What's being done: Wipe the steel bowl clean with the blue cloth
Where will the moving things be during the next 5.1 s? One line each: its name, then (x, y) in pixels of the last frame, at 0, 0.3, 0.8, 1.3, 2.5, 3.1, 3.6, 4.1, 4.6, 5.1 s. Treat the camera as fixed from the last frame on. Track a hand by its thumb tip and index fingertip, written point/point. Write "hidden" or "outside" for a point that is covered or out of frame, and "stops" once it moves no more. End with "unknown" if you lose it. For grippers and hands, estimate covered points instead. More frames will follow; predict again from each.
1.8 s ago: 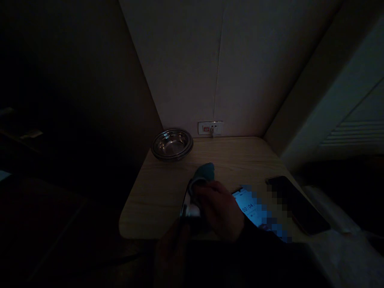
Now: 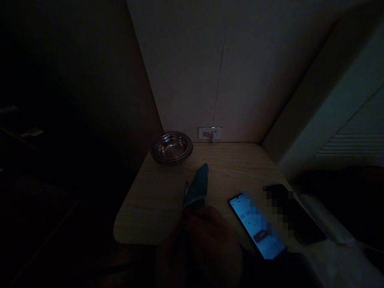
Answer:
small steel bowl: (187, 206) (186, 207) (184, 212) hidden (181, 213) (188, 206) (187, 205) (185, 213) (187, 208) (183, 202)
blue cloth: (197, 190) (198, 186) (203, 190) (203, 186) (201, 185) (199, 186) (196, 188) (195, 183) (194, 174) (194, 181)
left hand: (189, 230)/(191, 226) (189, 229)/(191, 226) (174, 240)/(174, 234) unknown
right hand: (190, 209)/(181, 202) (193, 204)/(181, 198) (211, 188)/(208, 185) (203, 211)/(197, 203) (188, 211)/(178, 207) (195, 208)/(184, 202) (193, 206)/(183, 202) (191, 203)/(180, 200) (192, 198)/(183, 198) (187, 204)/(177, 200)

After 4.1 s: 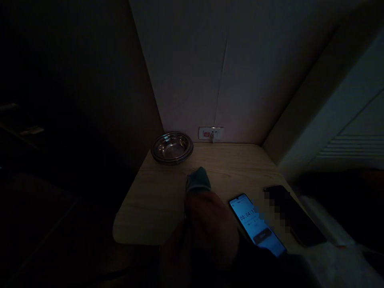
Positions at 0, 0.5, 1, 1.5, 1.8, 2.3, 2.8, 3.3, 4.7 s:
small steel bowl: (187, 211) (189, 207) (185, 200) (186, 207) (189, 208) (183, 208) (189, 212) (194, 213) (195, 211)
blue cloth: (198, 182) (197, 173) (197, 179) (205, 193) (203, 184) (197, 186) (195, 183) (195, 184) (191, 181)
left hand: (192, 223)/(194, 221) (192, 221)/(194, 219) (189, 221)/(191, 216) (177, 244)/(176, 233) (181, 241)/(178, 230) (184, 235)/(182, 227) (192, 227)/(193, 221) (195, 231)/(193, 224) (195, 228)/(193, 222)
right hand: (194, 202)/(183, 198) (195, 197)/(185, 197) (190, 203)/(179, 199) (212, 188)/(211, 185) (203, 200)/(200, 193) (192, 218)/(183, 215) (199, 201)/(193, 200) (202, 196)/(197, 197) (195, 196)/(191, 190)

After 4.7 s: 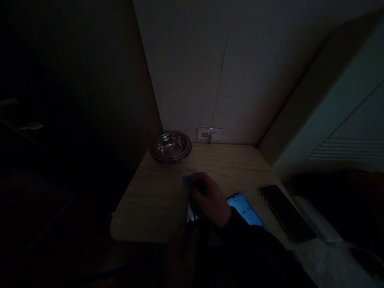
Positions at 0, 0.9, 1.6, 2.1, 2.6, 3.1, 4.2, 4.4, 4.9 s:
small steel bowl: (193, 210) (188, 208) (189, 207) (188, 213) (192, 209) (192, 209) (194, 212) (188, 208) (185, 208)
blue cloth: (190, 181) (201, 186) (202, 185) (196, 180) (193, 177) (196, 179) (191, 181) (199, 200) (202, 197)
left hand: (193, 226)/(191, 221) (179, 242)/(180, 230) (187, 236)/(185, 229) (190, 235)/(190, 227) (193, 226)/(196, 222) (195, 228)/(197, 223) (194, 227)/(196, 221) (184, 227)/(186, 223) (177, 243)/(174, 235)
right hand: (194, 195)/(190, 190) (204, 196)/(204, 193) (199, 212)/(195, 207) (195, 202)/(190, 198) (197, 201)/(191, 198) (196, 199)/(191, 195) (195, 194)/(193, 190) (187, 180)/(189, 177) (206, 187)/(208, 186)

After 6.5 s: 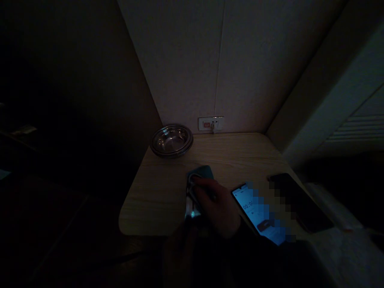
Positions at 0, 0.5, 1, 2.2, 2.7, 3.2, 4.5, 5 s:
small steel bowl: (192, 206) (192, 209) (191, 205) (193, 203) (194, 204) (188, 203) (202, 203) (200, 208)
blue cloth: (200, 176) (197, 176) (192, 178) (192, 176) (197, 184) (202, 188) (200, 175) (200, 175)
left hand: (192, 229)/(194, 225) (195, 226)/(197, 222) (199, 221)/(204, 216) (201, 222)/(205, 219) (193, 222)/(195, 219) (185, 234)/(183, 224) (200, 219)/(203, 213) (203, 221)/(205, 217)
right hand: (197, 198)/(192, 189) (193, 202)/(183, 191) (197, 198)/(185, 189) (196, 192)/(186, 185) (193, 176)/(189, 177) (208, 191)/(202, 184) (203, 193)/(194, 186) (200, 198)/(190, 187)

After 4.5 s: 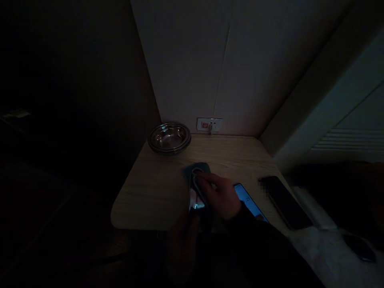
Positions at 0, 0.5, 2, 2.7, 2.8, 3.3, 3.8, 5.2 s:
small steel bowl: (197, 200) (195, 205) (195, 202) (191, 203) (192, 203) (190, 210) (192, 211) (183, 201)
blue cloth: (198, 173) (198, 173) (194, 185) (206, 192) (206, 191) (200, 178) (202, 179) (218, 188)
left hand: (195, 215)/(197, 210) (198, 217)/(199, 214) (194, 222)/(197, 217) (181, 227)/(178, 217) (181, 225)/(178, 214) (192, 223)/(193, 215) (195, 226)/(195, 219) (180, 230)/(177, 216)
right hand: (199, 190)/(191, 183) (197, 194)/(188, 184) (191, 175)/(191, 176) (212, 188)/(208, 185) (212, 191)/(207, 185) (197, 207)/(186, 197) (198, 198)/(187, 193) (197, 196)/(191, 177)

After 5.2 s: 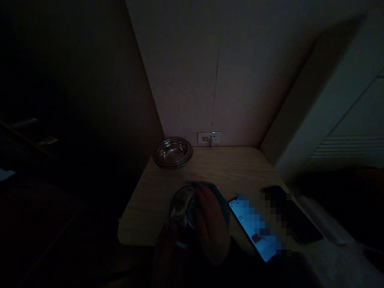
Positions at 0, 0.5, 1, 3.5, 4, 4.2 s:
small steel bowl: (185, 211) (189, 215) (193, 211) hidden (179, 209) (178, 210)
blue cloth: (216, 197) (223, 200) (220, 191) (202, 188) stops
left hand: (183, 240)/(180, 227) (180, 217)/(182, 204) (170, 216)/(175, 200) unknown
right hand: (197, 205)/(191, 187) (188, 211)/(181, 191) (233, 175)/(223, 174) (189, 217)/(177, 211) (191, 224)/(185, 216) (190, 220)/(181, 207)

